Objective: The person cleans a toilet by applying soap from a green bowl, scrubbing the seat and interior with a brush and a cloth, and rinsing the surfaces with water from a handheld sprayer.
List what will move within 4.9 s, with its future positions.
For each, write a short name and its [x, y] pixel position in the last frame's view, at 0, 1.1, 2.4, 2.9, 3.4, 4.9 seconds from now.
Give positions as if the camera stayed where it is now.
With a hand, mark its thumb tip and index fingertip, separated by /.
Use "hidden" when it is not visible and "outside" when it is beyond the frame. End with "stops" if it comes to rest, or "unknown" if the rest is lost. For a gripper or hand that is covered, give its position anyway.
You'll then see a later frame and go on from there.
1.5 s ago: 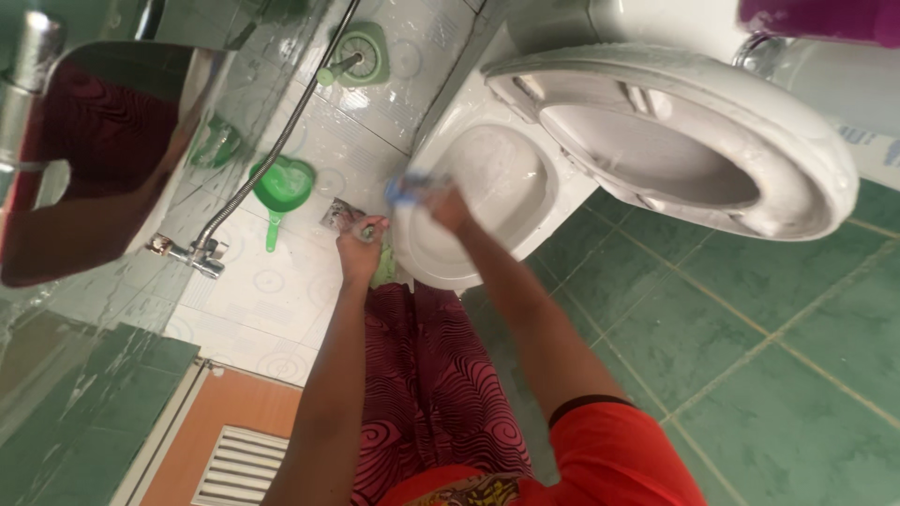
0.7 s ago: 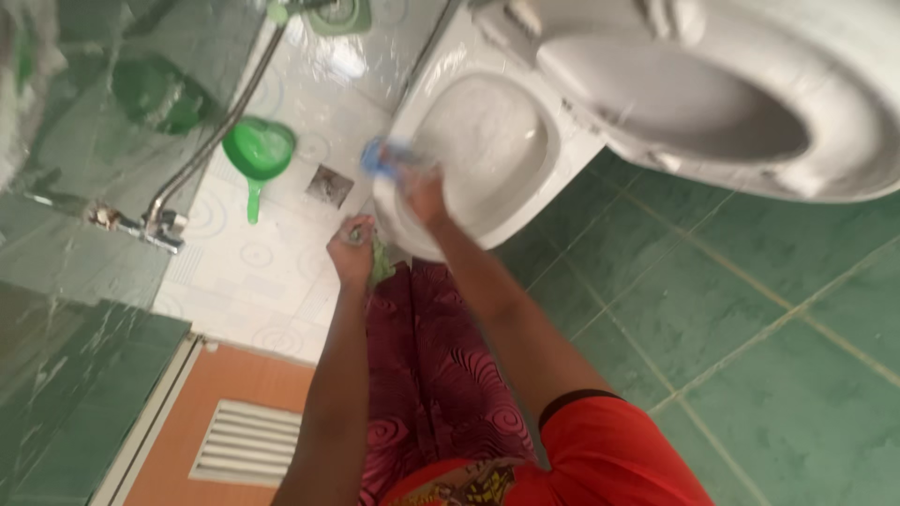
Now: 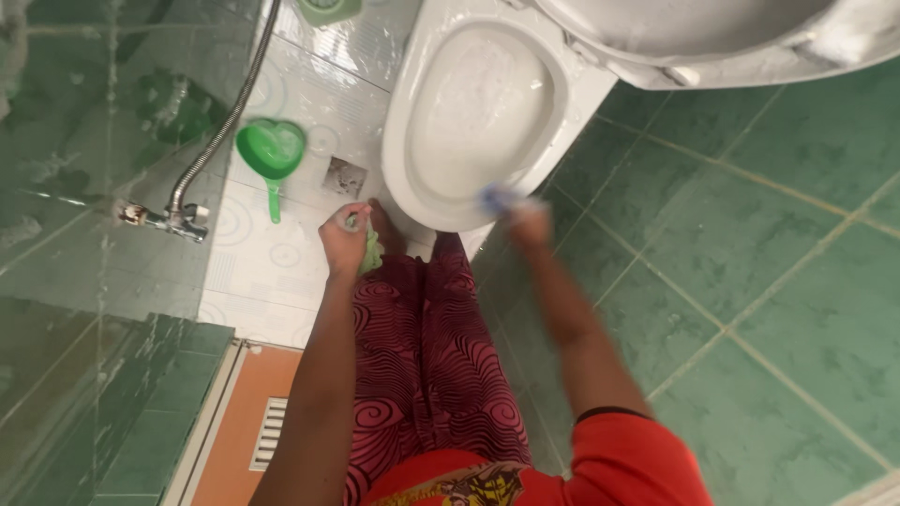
blue scrub brush: [503, 201] [579, 129] [352, 164] [328, 191] [347, 218] [373, 263]
light green cloth: [370, 250] [399, 221] [370, 229] [331, 239] [346, 264] [363, 305]
long-handled toilet brush: hidden hidden hidden hidden [375, 75] [451, 156]
left hand: [367, 208]/[363, 207] [402, 178]/[357, 154] [366, 166]/[346, 166] [304, 187]/[322, 183] [332, 224]/[342, 223] [367, 257]/[370, 265]
right hand: [478, 219]/[479, 189] [558, 136]/[587, 109] [378, 188]/[365, 155] outside [445, 135]/[449, 118] [444, 229]/[447, 221]

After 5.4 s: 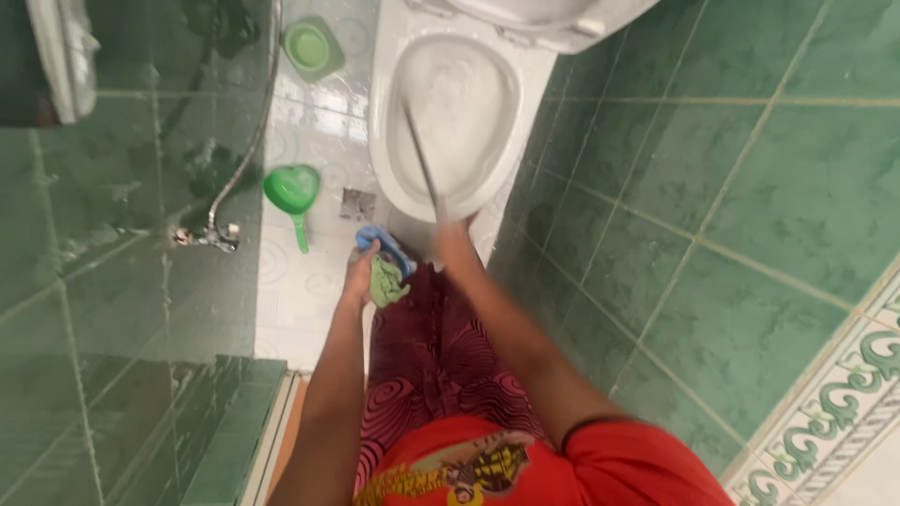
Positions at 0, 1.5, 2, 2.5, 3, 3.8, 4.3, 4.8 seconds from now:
blue scrub brush: [385, 249] [378, 255] [380, 252] [385, 251] [380, 251] [398, 245] [401, 247] [405, 239]
light green cloth: [385, 281] [389, 290] [394, 287] [399, 285] [397, 285] [405, 283] [408, 283] [413, 275]
long-handled toilet brush: [422, 159] [534, 175] [552, 122] [523, 183] [540, 144] [466, 162] [461, 195] [534, 119]
left hand: [378, 240]/[384, 246] [364, 255]/[371, 253] [365, 253]/[373, 250] [370, 252]/[367, 242] [377, 251]/[383, 248] [391, 243]/[396, 244] [387, 244]/[394, 244] [394, 235]/[394, 234]
right hand: [444, 230]/[443, 206] [591, 195]/[570, 179] [592, 147]/[590, 142] [573, 188]/[563, 183] [596, 175]/[581, 161] [496, 219]/[495, 203] [484, 248]/[483, 224] [551, 152]/[562, 170]

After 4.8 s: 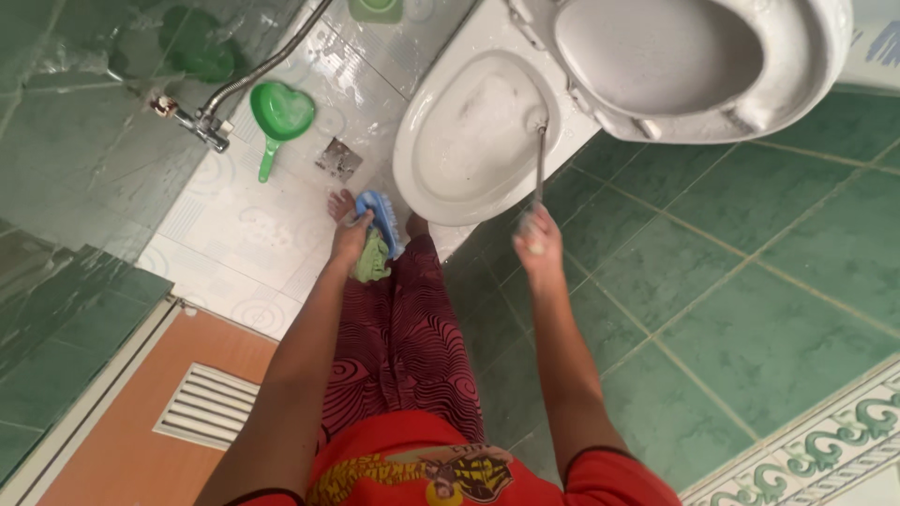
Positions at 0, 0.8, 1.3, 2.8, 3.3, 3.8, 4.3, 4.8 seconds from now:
blue scrub brush: [378, 221] [383, 211] [380, 200] [367, 213] [367, 215] stops
long-handled toilet brush: [540, 169] [491, 120] [495, 132] [474, 148] [440, 178] [443, 186] [483, 167] [516, 206]
right hand: [542, 203]/[545, 221] [501, 142]/[505, 152] [512, 170]/[515, 189] [465, 207]/[472, 201] [445, 241]/[453, 216] [444, 241]/[451, 220] [492, 215]/[497, 202] [559, 229]/[552, 208]

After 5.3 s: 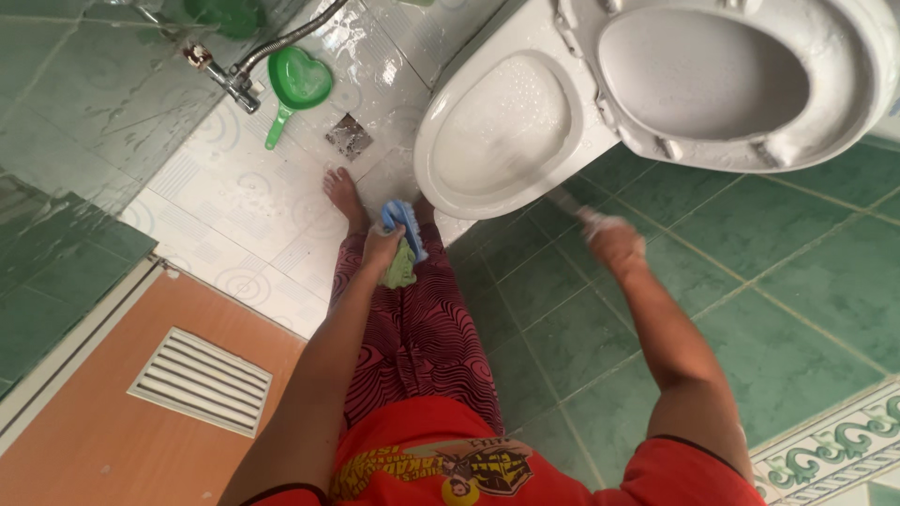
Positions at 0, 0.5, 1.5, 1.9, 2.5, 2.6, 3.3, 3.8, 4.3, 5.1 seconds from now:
blue scrub brush: [404, 228] [415, 227] [408, 220] [401, 222] [399, 206] [399, 211] [389, 206] [401, 210] stops
light green cloth: [401, 264] [410, 265] [404, 259] [397, 259] [388, 245] [391, 248] [386, 246] [395, 249] stops
long-handled toilet brush: [560, 197] [496, 170] [516, 140] [501, 151] [479, 212] [493, 180] [538, 228] [558, 178] [515, 198] [561, 171]
left hand: [403, 226]/[400, 225] [413, 226]/[412, 223] [407, 220]/[400, 213] [400, 221]/[397, 217] [395, 205]/[390, 202] [397, 209]/[391, 206] [386, 204]/[384, 203] [397, 208]/[396, 206] stops
right hand: [577, 233]/[569, 214] [496, 219]/[502, 223] [518, 195]/[517, 183] [491, 216]/[498, 200] [483, 276]/[490, 255] [504, 240]/[510, 221] [564, 262]/[557, 239] [576, 233]/[572, 213] [560, 234]/[553, 221] [595, 219]/[592, 197]

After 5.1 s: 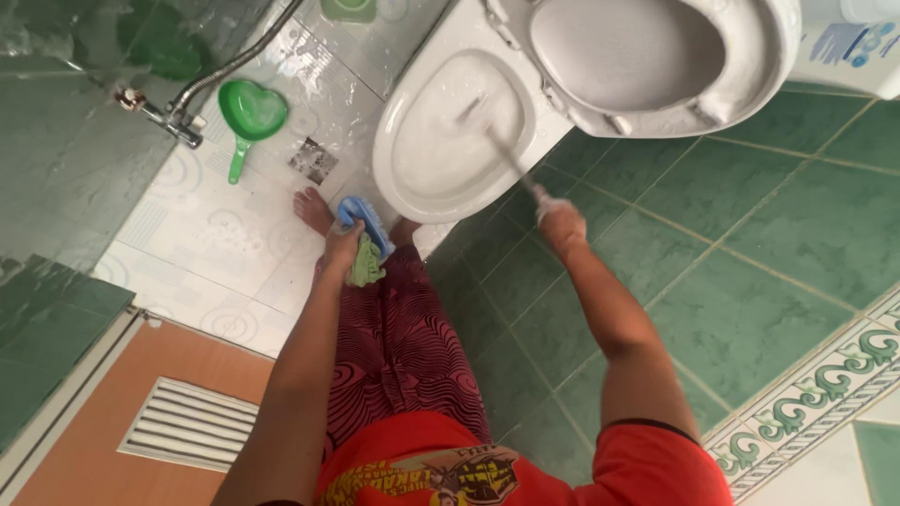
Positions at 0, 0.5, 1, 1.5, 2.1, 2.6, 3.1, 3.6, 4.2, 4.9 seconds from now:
blue scrub brush: [366, 224] [365, 222] [356, 223] [360, 223] [359, 222] [360, 221] [360, 222] [363, 224] [390, 219] [391, 213]
light green cloth: [364, 263] [362, 261] [356, 260] [360, 262] [358, 259] [362, 261] [359, 262] [361, 262] [387, 256] [387, 250]
long-handled toilet brush: [513, 162] [534, 176] [501, 132] [471, 113] [420, 213] [430, 200] [467, 166] [456, 169] [459, 161] [503, 150]
left hand: [362, 221]/[361, 219] [362, 219]/[360, 216] [352, 217]/[351, 219] [356, 217]/[348, 214] [353, 218]/[351, 217] [358, 220]/[354, 219] [356, 222]/[355, 220] [359, 220]/[357, 218] [387, 216]/[384, 213] [385, 208]/[385, 207]
right hand: [553, 204]/[547, 183] [562, 213]/[547, 200] [527, 167]/[527, 171] [483, 156]/[484, 165] [438, 266]/[439, 267] [435, 251]/[443, 240] [460, 208]/[468, 209] [451, 212]/[461, 214] [454, 200]/[458, 211] [508, 184]/[498, 176]

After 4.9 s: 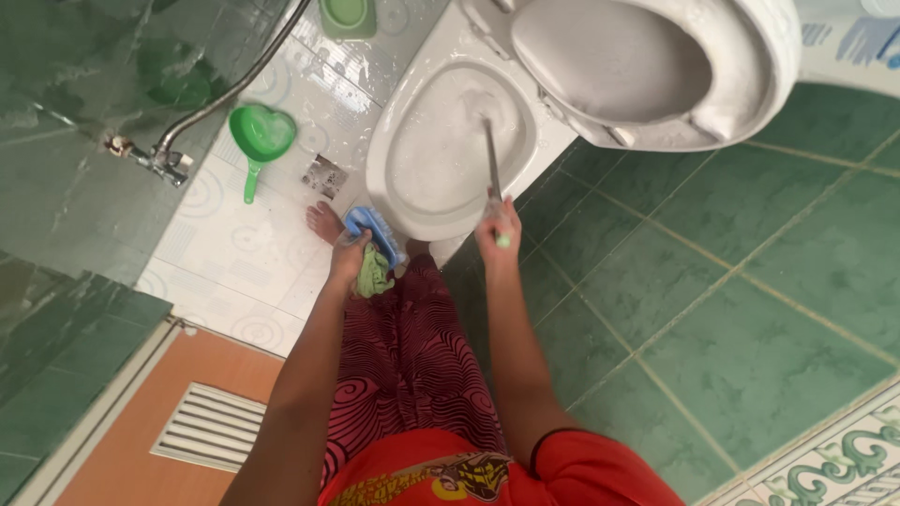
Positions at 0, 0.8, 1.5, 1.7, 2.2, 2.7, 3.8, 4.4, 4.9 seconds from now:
blue scrub brush: [375, 235] [358, 244] [334, 250] [330, 252] [331, 252] [330, 243] [317, 265] [332, 273] [326, 273]
light green cloth: [373, 273] [362, 284] [340, 288] [335, 289] [338, 290] [337, 281] [323, 303] [337, 310] [331, 313]
long-handled toilet brush: [492, 162] [463, 185] [512, 193] [477, 228] [433, 170] [462, 137] [573, 207] [439, 272] [432, 249]
left hand: [369, 231]/[370, 228] [353, 243]/[353, 241] [328, 247]/[331, 249] [323, 249]/[326, 249] [327, 250]/[329, 250] [323, 242]/[326, 237] [314, 266]/[311, 260] [325, 269]/[330, 263] [320, 273]/[320, 268]
right hand: [499, 197]/[488, 190] [474, 234]/[477, 218] [540, 238]/[541, 218] [508, 261]/[494, 246] [478, 228]/[465, 211] [516, 163]/[507, 156] [594, 266]/[589, 240] [472, 321]/[468, 297] [467, 284]/[460, 269]

